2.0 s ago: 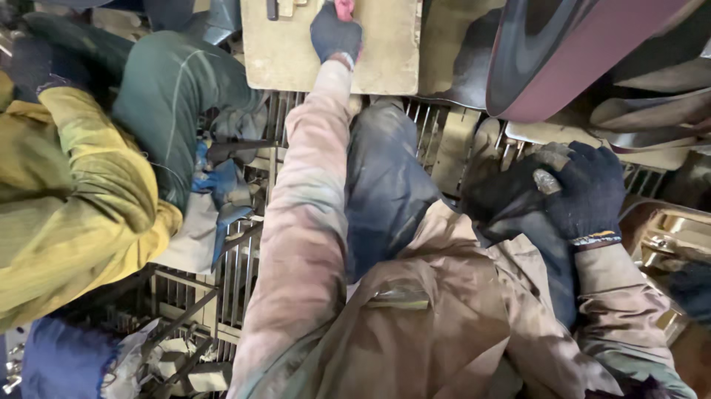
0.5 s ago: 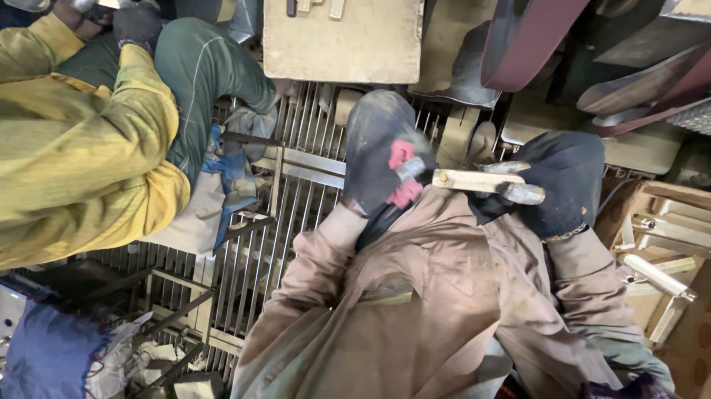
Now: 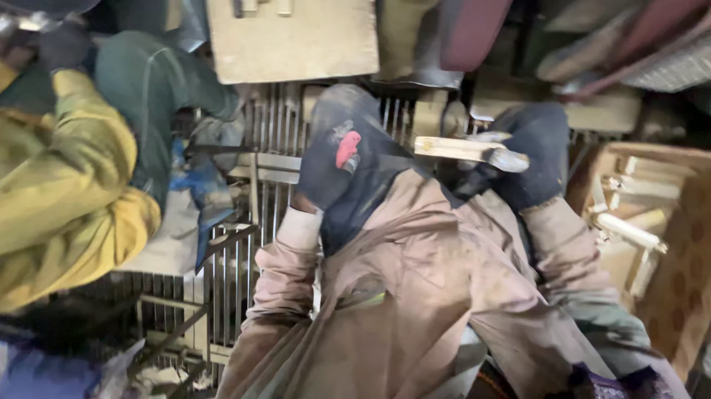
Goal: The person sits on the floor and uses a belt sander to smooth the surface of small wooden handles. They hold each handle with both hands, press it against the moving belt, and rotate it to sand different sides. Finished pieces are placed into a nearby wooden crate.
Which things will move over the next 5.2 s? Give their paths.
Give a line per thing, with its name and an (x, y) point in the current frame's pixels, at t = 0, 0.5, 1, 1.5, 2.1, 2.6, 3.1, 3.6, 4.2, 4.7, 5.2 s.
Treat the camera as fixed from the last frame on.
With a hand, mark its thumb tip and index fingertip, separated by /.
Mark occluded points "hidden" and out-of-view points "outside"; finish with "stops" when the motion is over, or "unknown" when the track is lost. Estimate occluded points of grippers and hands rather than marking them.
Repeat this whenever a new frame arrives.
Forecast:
pale gold handle: (458, 149) (448, 158) (430, 104) (421, 81) (418, 80) (432, 79) (447, 75) (435, 104) (420, 80) (416, 77) (423, 76)
left hand: (356, 152)/(353, 129) (404, 167)/(414, 149) (385, 110)/(393, 99) (384, 85)/(387, 82) (383, 86)/(385, 77) (390, 85)/(395, 76) (408, 85)/(411, 75) (382, 111)/(394, 100) (383, 84)/(388, 71) (377, 83)/(382, 72) (383, 80)/(389, 68)
right hand: (473, 150)/(472, 148) (486, 143)/(468, 138) (456, 119)/(450, 111) (447, 77)/(442, 83) (445, 74)/(445, 85) (455, 73)/(450, 77) (472, 71)/(465, 71) (460, 122)/(459, 108) (440, 85)/(437, 83) (441, 76)/(437, 80) (446, 76)/(441, 77)

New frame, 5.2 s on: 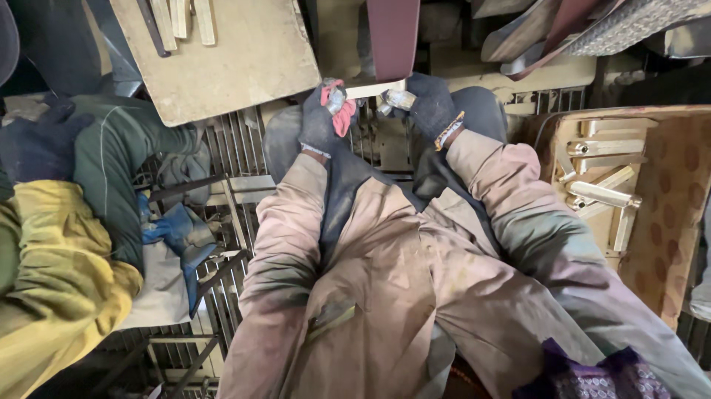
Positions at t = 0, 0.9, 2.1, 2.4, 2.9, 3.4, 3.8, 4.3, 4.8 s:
pale gold handle: (371, 90) (376, 94) (387, 91) (387, 87) (409, 140) (406, 85) (408, 82) (405, 83) (399, 84)
left hand: (333, 96)/(337, 83) (342, 92)/(345, 83) (352, 94)/(354, 83) (350, 89)/(354, 83) (355, 141)/(371, 133) (370, 90)/(372, 77) (374, 81)/(378, 70) (364, 86)/(367, 72) (364, 83)/(380, 88)
right hand: (391, 95)/(387, 95) (396, 96)/(393, 96) (406, 93)/(401, 96) (404, 94)/(401, 94) (435, 141)/(428, 125) (430, 91)/(424, 75) (431, 82)/(426, 72) (431, 81)/(424, 69) (426, 78)/(420, 68)

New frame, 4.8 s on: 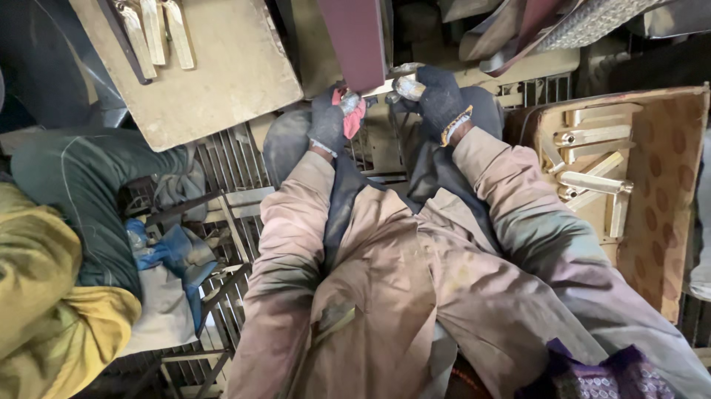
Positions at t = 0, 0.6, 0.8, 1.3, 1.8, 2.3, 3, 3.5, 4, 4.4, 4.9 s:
pale gold handle: (380, 89) (375, 89) (377, 86) (375, 91) (402, 170) (402, 129) (396, 83) (388, 82) (387, 85) (390, 101) (411, 164)
left hand: (346, 89)/(362, 93) (337, 86)/(351, 82) (345, 88)/(354, 99) (337, 93)/(344, 87) (372, 199)/(371, 168) (363, 152)/(366, 129) (359, 90)/(364, 84) (354, 90)/(361, 82) (345, 88)/(351, 80) (342, 105)/(353, 100) (379, 208)/(376, 170)
right hand: (403, 82)/(397, 71) (399, 82)/(392, 71) (397, 85)/(392, 69) (399, 81)/(393, 75) (427, 181)/(414, 150) (420, 144)/(425, 121) (418, 79)/(411, 73) (408, 76)/(403, 66) (408, 81)/(403, 68) (409, 99)/(403, 89) (438, 176)/(425, 143)

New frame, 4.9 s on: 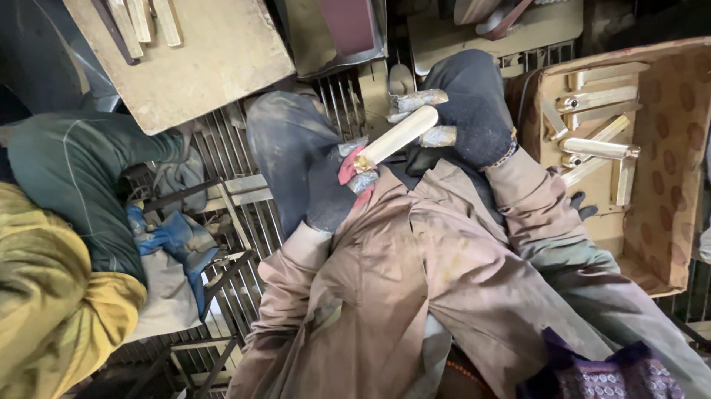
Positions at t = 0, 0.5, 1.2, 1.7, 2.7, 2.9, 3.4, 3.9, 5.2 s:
pale gold handle: (398, 136) (400, 146) (373, 73) (363, 61) (351, 62) (353, 65) (346, 66) (375, 119) (379, 134)
left hand: (369, 186)/(366, 147) (357, 178)/(362, 149) (336, 84)/(338, 70) (327, 70)/(327, 61) (312, 71)/(318, 66) (313, 79)/(316, 63) (308, 80)/(312, 68) (327, 150)/(343, 138) (331, 153)/(342, 138)
right hand: (422, 143)/(407, 109) (430, 153)/(410, 126) (396, 72)/(390, 72) (381, 54)/(377, 57) (368, 60)/(372, 70) (371, 62)/(367, 62) (365, 65)/(368, 68) (403, 118)/(394, 96) (410, 140)/(394, 111)

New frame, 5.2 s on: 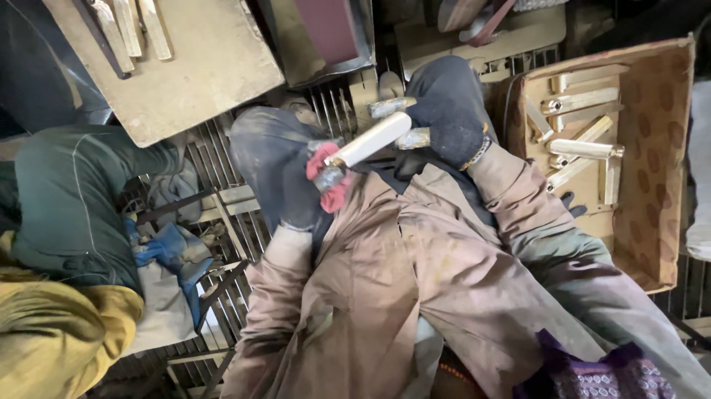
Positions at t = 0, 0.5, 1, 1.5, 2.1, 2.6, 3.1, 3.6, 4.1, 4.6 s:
pale gold handle: (371, 140) (334, 79) (339, 77) (485, 99) (552, 116) (606, 131) stops
pale gold handle: hidden hidden hidden hidden hidden (96, 43) (102, 36) (124, 45) (202, 137) (354, 188)
left hand: (323, 159)/(334, 145) (284, 97)/(289, 82) (298, 94)/(297, 78) (364, 143)/(369, 133) (355, 129)/(354, 128) (218, 100)/(223, 89) (135, 59)/(117, 56) (142, 65)/(148, 75) (207, 163)/(212, 165) (326, 195)/(331, 190)
right hand: (400, 145)/(384, 117) (358, 81)/(353, 79) (355, 65)/(351, 71) (525, 90)/(509, 68) (567, 114)/(567, 90) (406, 110)/(396, 87) (404, 102)/(396, 84) (410, 90)/(406, 80) (418, 91)/(413, 83) (391, 179)/(357, 146)

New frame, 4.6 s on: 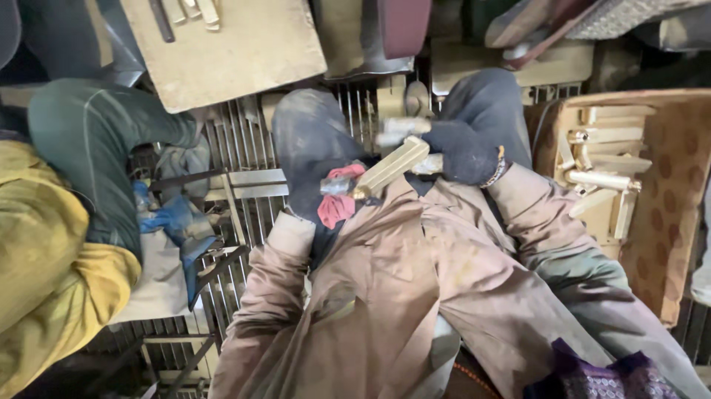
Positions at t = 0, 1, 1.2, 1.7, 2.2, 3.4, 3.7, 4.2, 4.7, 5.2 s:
pale gold handle: (392, 166) (381, 73) (376, 70) (373, 66) (375, 67) (404, 55) (411, 66) (411, 126) (379, 80) (373, 67)
left hand: (350, 178)/(356, 174) (340, 93)/(343, 76) (340, 74)/(337, 98) (340, 71)/(340, 96) (340, 77)/(343, 77) (371, 64)/(371, 82) (368, 85)/(373, 65) (363, 136)/(369, 125) (342, 87)/(344, 75) (336, 80)/(339, 67)
right hand: (421, 167)/(395, 131) (404, 73)/(397, 75) (396, 69)/(393, 76) (395, 65)/(392, 65) (397, 65)/(397, 72) (422, 58)/(420, 57) (428, 79)/(429, 72) (431, 143)/(423, 116) (400, 91)/(398, 81) (391, 72)/(394, 80)

